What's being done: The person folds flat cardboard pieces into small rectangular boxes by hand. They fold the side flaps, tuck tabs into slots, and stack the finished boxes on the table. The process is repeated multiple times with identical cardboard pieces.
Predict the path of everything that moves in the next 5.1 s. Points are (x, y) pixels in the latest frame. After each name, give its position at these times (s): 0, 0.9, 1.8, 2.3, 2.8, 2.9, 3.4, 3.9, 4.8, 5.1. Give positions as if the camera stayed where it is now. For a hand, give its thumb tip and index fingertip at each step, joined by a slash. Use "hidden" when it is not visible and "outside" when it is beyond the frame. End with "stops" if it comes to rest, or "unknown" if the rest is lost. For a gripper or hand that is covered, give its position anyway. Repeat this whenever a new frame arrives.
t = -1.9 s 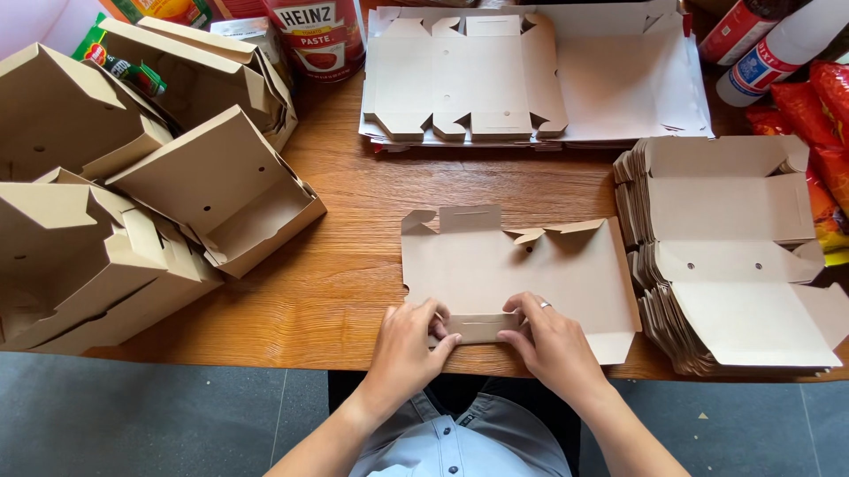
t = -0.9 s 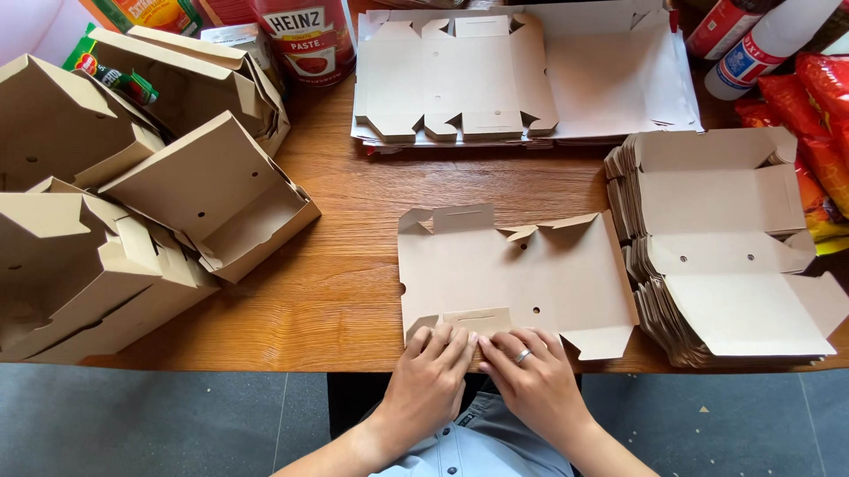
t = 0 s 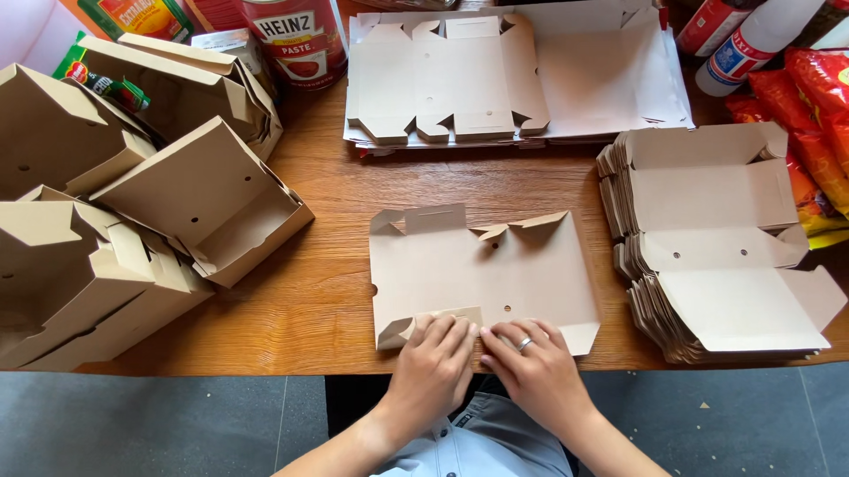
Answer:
brown cardboard box folded from a flat blank: (483, 276) (465, 275) (463, 277) (463, 275) (426, 274) (425, 273) (425, 272) (425, 271) (435, 277) (441, 278)
left hand: (473, 352)/(476, 326) (471, 334)/(469, 335) (474, 376)/(478, 335) (486, 372)/(494, 331) (463, 353)/(453, 337) (471, 348)/(466, 338) (478, 328)/(472, 324) (481, 355)/(487, 329) (403, 331)/(411, 324) (394, 344)/(424, 329)
right hand: (484, 355)/(482, 333) (499, 331)/(504, 329) (480, 359)/(481, 334) (493, 353)/(497, 338) (520, 346)/(513, 341) (518, 346)/(511, 342) (518, 336)/(511, 327) (501, 351)/(497, 330) (486, 346)/(491, 324) (481, 329)/(485, 294)

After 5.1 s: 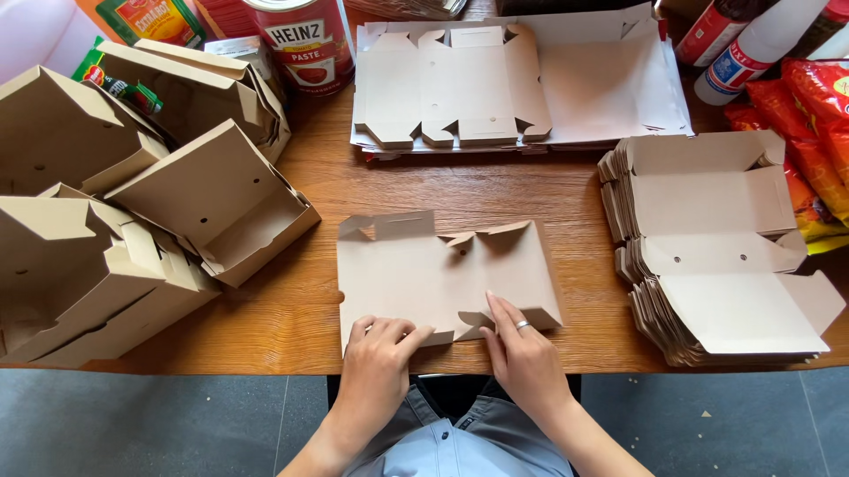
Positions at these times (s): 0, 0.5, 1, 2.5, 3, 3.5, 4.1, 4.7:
brown cardboard box folded from a flat blank: (446, 281) (437, 284) (430, 280) (434, 268) (432, 265) (438, 261) stops
left hand: (399, 345)/(429, 331) (396, 346)/(410, 337) (396, 345)/(405, 335) (435, 333)/(446, 330) (435, 339)/(444, 321) (396, 344)/(400, 342) (414, 334)/(426, 328) (422, 329)/(424, 334)
right hand: (484, 332)/(488, 296) (478, 328)/(471, 315) (494, 328)/(480, 322) (485, 320)/(463, 319) (490, 328)/(460, 321) (474, 318)/(467, 320) (480, 325)/(461, 321) (476, 328)/(454, 326)

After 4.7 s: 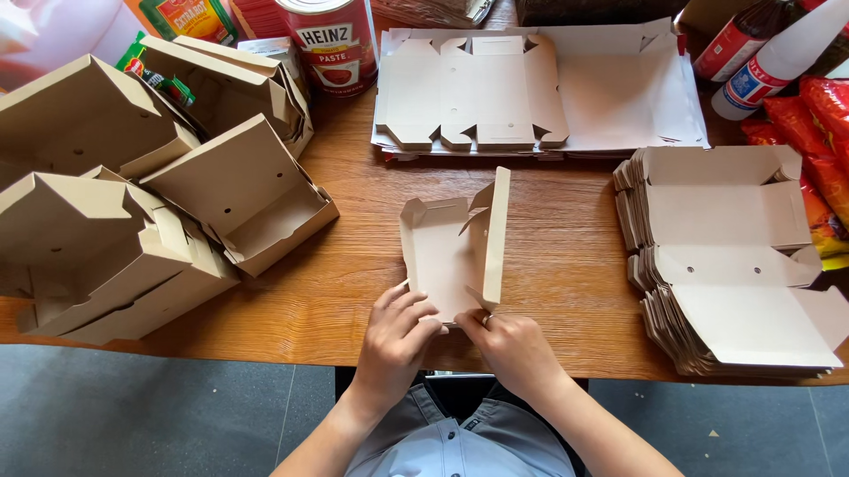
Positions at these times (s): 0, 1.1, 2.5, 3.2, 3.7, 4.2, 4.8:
brown cardboard box folded from a flat blank: (459, 254) (456, 252) (482, 284) (477, 272) (481, 267) stops
left hand: (437, 322)/(439, 327) (448, 323)/(441, 330) (408, 302)/(419, 299) (450, 323)/(442, 327) (442, 316)/(462, 308) (442, 322)/(465, 320) (448, 321)/(466, 322)
right hand: (488, 326)/(467, 323) (499, 332)/(471, 325) (574, 296)/(536, 293) (498, 346)/(499, 346) (514, 344)/(513, 346) (513, 338)/(519, 336) (517, 332)/(518, 334)

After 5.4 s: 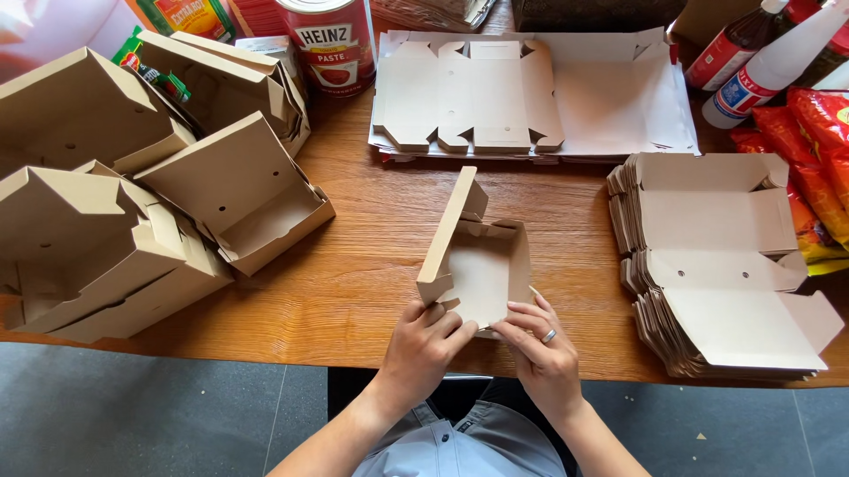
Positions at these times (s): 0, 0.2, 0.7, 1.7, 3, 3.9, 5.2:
brown cardboard box folded from a flat blank: (471, 258) (464, 259) (456, 253) (460, 249) (455, 246) (466, 245) (490, 252)
left hand: (459, 320)/(466, 329) (453, 320)/(462, 326) (451, 326)/(474, 317) (457, 324)/(475, 315) (432, 307)/(433, 301) (433, 311)/(451, 305) (443, 305)/(454, 307)
right hand: (507, 330)/(492, 326) (501, 329)/(484, 319) (505, 322)/(494, 321) (492, 316)/(486, 315) (481, 303)/(482, 304) (475, 306)/(472, 301) (461, 319)/(465, 314)

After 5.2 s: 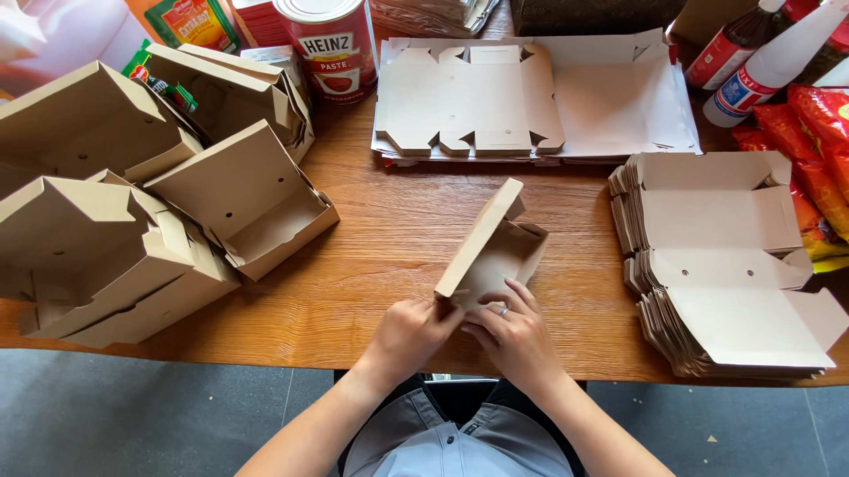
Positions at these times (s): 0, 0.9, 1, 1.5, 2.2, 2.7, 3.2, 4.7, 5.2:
brown cardboard box folded from a flat blank: (492, 257) (483, 265) (483, 265) (475, 269) (300, 249) (218, 221) (243, 196) (272, 181) (256, 195)
open brown cardboard box: (245, 201) (245, 201) (245, 201) (245, 201) (245, 201) (245, 201) (267, 233) (299, 230) (283, 231)
left hand: (447, 310)/(458, 312) (433, 312)/(444, 307) (428, 307)/(422, 288) (436, 278)/(408, 251) (220, 283)/(243, 258) (177, 281)/(100, 260) (252, 271)/(217, 263) (261, 278)/(268, 267) (262, 279)/(248, 272)
right hand: (464, 323)/(469, 318) (512, 297)/(530, 291) (537, 272)/(559, 259) (507, 267)/(515, 265) (373, 279)/(357, 254) (306, 217)/(303, 214) (308, 199)/(305, 194) (333, 201)/(329, 198) (327, 202)/(314, 193)

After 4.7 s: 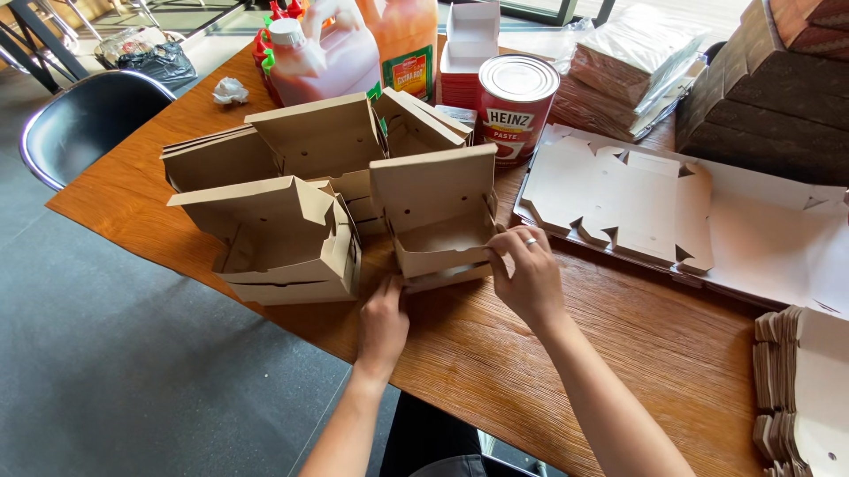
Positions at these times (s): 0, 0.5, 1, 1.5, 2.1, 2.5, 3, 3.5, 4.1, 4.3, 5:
brown cardboard box folded from a flat blank: (439, 216) (420, 223) (412, 222) (411, 220) (401, 209) stops
open brown cardboard box: (442, 262) (427, 259) (421, 258) (428, 257) (419, 256) stops
flat die-cut cardboard blank: (823, 401) (823, 401) (823, 401) (823, 401) (823, 401) (823, 401) outside outside outside outside (630, 372)
left hand: (398, 292)/(406, 285) (400, 293)/(393, 283) (406, 276)/(394, 245) (424, 268)/(441, 243) (440, 269)/(445, 251) (535, 337)/(550, 328) (578, 402)/(601, 401) (576, 402)/(597, 401) (578, 404)/(599, 401) (617, 420)/(628, 406) (546, 341)/(541, 326)
right hand: (490, 250)/(491, 247) (479, 248)/(472, 237) (481, 255)/(465, 226) (569, 299)/(568, 265) outside outside outside outside outside outside (611, 456)/(605, 437)

